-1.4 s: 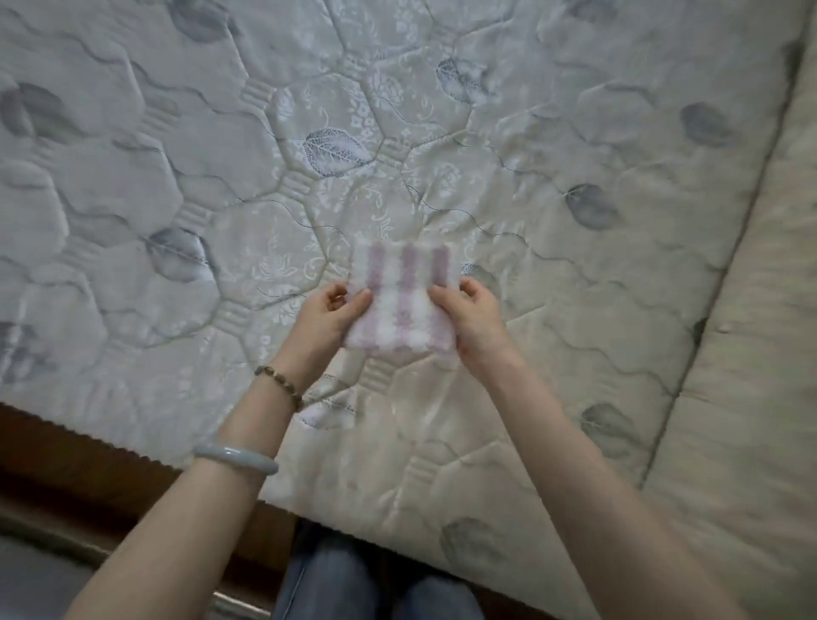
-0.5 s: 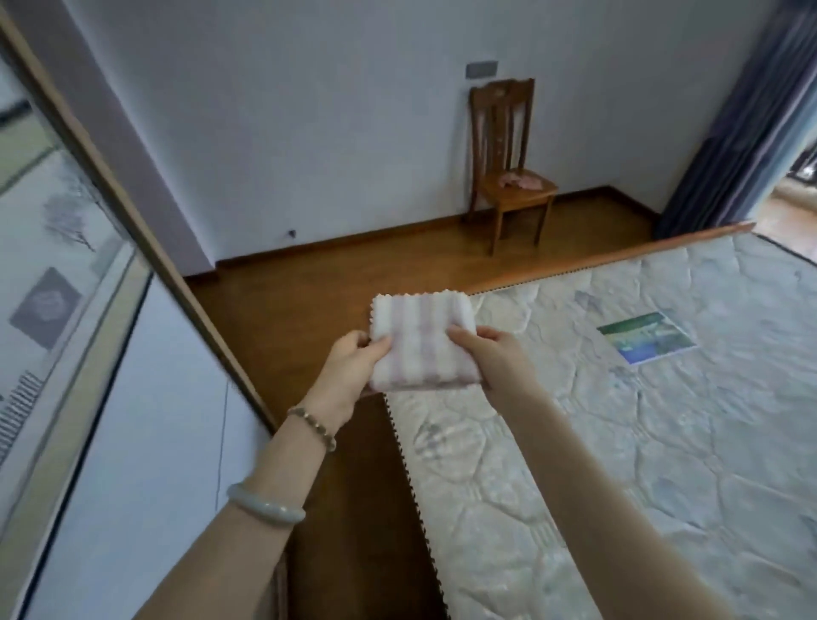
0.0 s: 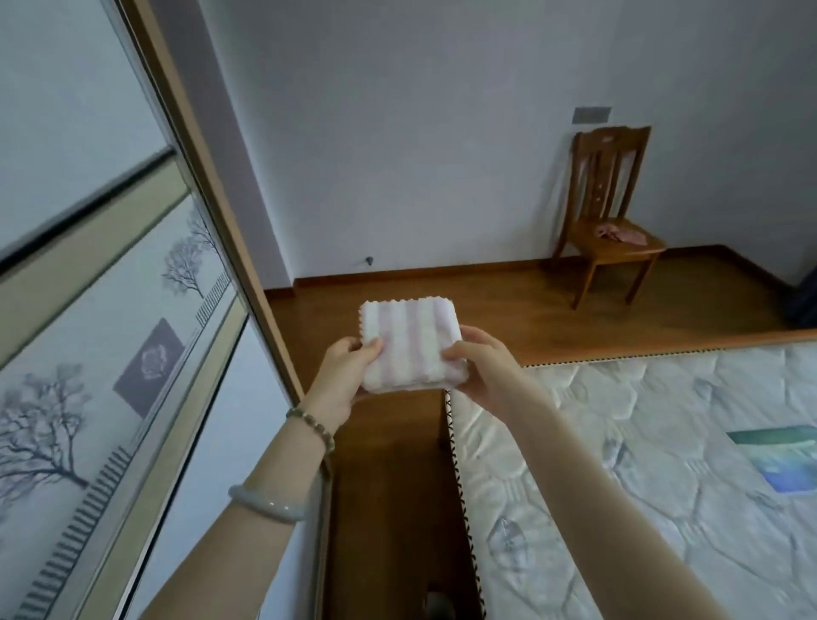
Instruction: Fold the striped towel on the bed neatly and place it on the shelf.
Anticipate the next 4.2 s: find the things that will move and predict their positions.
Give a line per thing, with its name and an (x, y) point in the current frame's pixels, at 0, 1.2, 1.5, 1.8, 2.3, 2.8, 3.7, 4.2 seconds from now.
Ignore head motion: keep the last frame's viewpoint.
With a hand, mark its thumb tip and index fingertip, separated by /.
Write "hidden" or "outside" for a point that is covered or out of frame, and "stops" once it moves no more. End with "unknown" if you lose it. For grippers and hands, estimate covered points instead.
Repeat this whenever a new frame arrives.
pink and white striped towel: (412, 344) (304, 210) (283, 209) (264, 212) (252, 226) (227, 282) (221, 353) (222, 351)
left hand: (383, 335)/(381, 339) (286, 212)/(288, 215) (266, 213)/(267, 218) (254, 220)/(258, 226) (249, 236)/(254, 239) (238, 290)/(239, 290) (223, 360)/(211, 374) (218, 344)/(211, 367)
right hand: (439, 358)/(440, 333) (319, 206)/(314, 205) (296, 206)/(289, 206) (279, 208)/(268, 211) (258, 227)/(247, 229) (229, 278)/(216, 288) (216, 350)/(201, 356) (221, 348)/(198, 357)

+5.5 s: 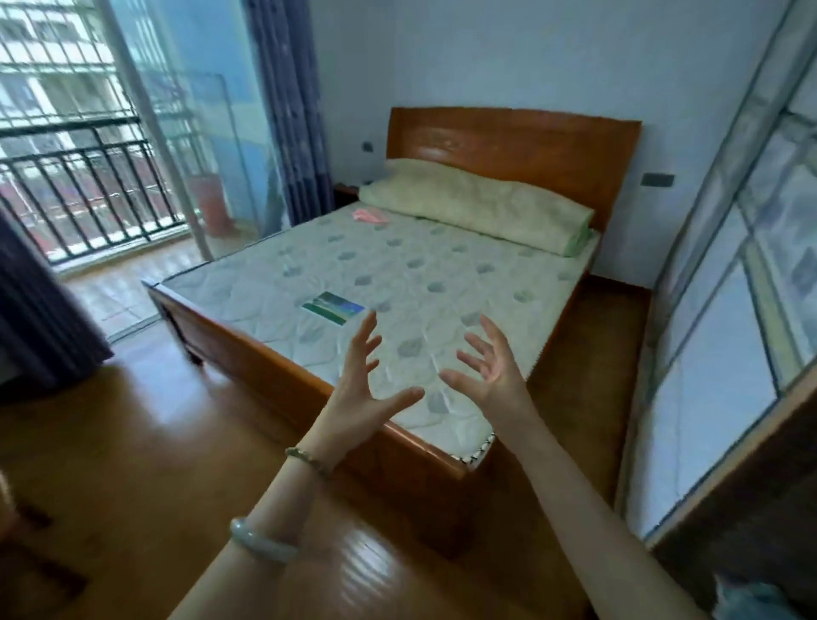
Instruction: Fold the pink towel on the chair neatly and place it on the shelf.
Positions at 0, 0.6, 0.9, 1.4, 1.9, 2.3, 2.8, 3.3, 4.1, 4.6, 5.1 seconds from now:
left hand: (423, 388)/(375, 309) (160, 351)/(90, 317) (78, 313)/(15, 305) outside outside outside outside outside outside outside outside
right hand: (439, 372)/(476, 315) (157, 342)/(189, 290) (84, 314)/(107, 274) outside outside outside outside outside outside outside outside

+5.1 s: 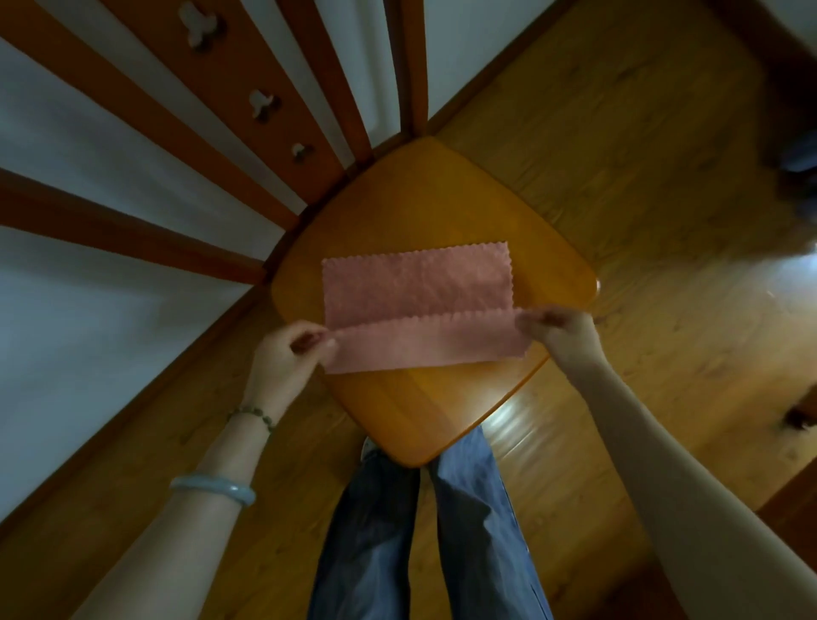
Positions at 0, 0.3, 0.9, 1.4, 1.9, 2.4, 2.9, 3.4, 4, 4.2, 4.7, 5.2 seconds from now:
dusty pink towel: (421, 311) (420, 297) (421, 296) (421, 296) (412, 297) (390, 302) (369, 305) (368, 305) (368, 304) (370, 306) (353, 314) hidden
left hand: (333, 340)/(333, 334) (331, 271)/(327, 268) (427, 316)/(411, 271) (439, 318)/(416, 267) (460, 290)/(454, 271) (388, 294)/(377, 279) (332, 293)/(318, 265) (372, 326)/(357, 286) (344, 300)/(305, 266) (346, 299)/(327, 298) (318, 320)/(320, 309) unknown
right hand: (520, 324)/(519, 319) (499, 256)/(508, 253) (435, 317)/(433, 278) (479, 294)/(488, 261) (490, 291)/(496, 289) (422, 317)/(420, 281) (438, 323)/(427, 303) (380, 313)/(386, 271) (409, 290)/(415, 277) (407, 298)/(408, 299) (375, 279)/(382, 269) unknown

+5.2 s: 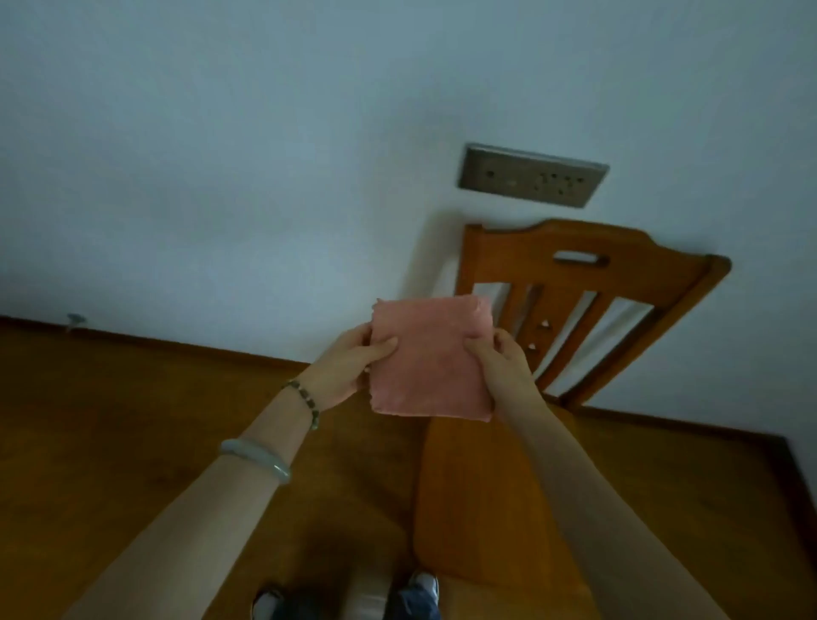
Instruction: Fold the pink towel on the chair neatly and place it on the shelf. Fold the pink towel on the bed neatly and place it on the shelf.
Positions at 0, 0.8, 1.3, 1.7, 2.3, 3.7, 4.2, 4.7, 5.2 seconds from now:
dusty pink towel: (431, 357) outside outside outside hidden outside outside outside outside
left hand: (401, 340)/(403, 332) outside outside outside unknown
right hand: (468, 334)/(471, 331) outside outside outside unknown

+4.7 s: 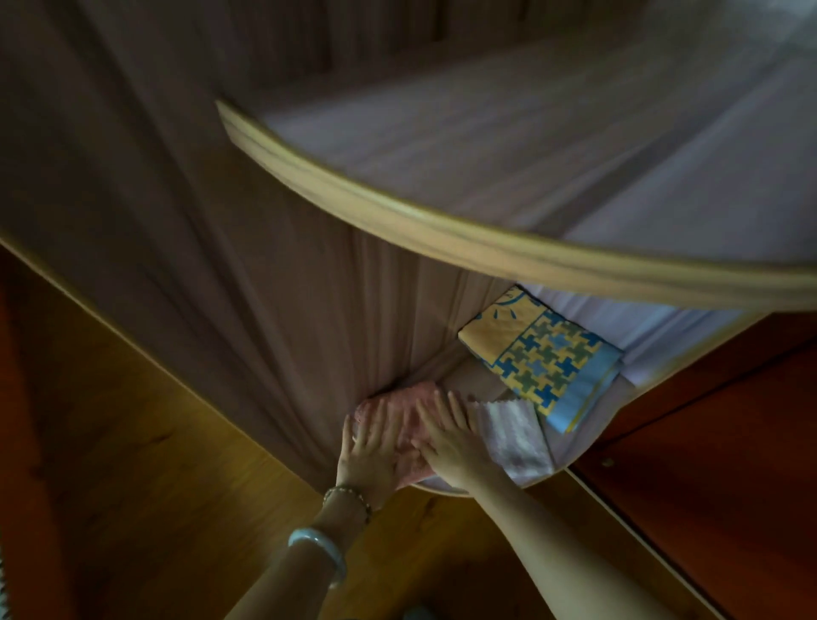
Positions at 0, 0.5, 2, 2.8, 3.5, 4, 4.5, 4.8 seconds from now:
left hand: (412, 449)/(395, 433) (218, 457)/(168, 371) unknown
right hand: (414, 432)/(426, 413) (219, 497)/(220, 416) unknown

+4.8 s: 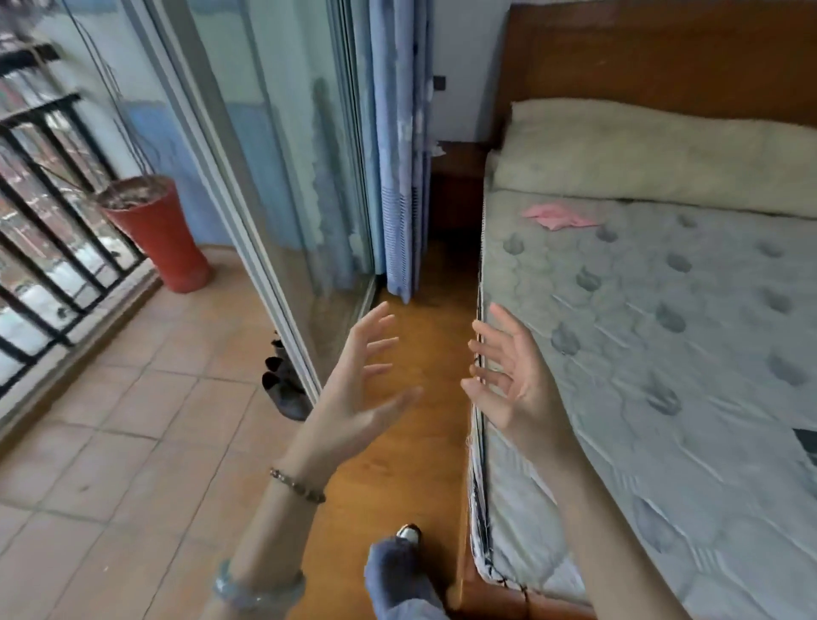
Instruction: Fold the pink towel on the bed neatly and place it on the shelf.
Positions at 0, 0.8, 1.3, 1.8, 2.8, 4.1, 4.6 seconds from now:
bright pink towel: (558, 217) (558, 217) (558, 217) (558, 217) (558, 217) (588, 183) (619, 167)
left hand: (425, 385)/(390, 303) (448, 169)/(449, 117) (488, 123)/(490, 90) (525, 123)/(534, 88) (545, 171)/(564, 167) (589, 156)/(594, 160) (612, 133)/(617, 136)
right hand: (462, 382)/(487, 305) (481, 168)/(505, 116) (513, 141)/(543, 102) (551, 129)/(579, 97) (562, 164)/(580, 158) (600, 184)/(600, 195) (639, 166)/(646, 167)

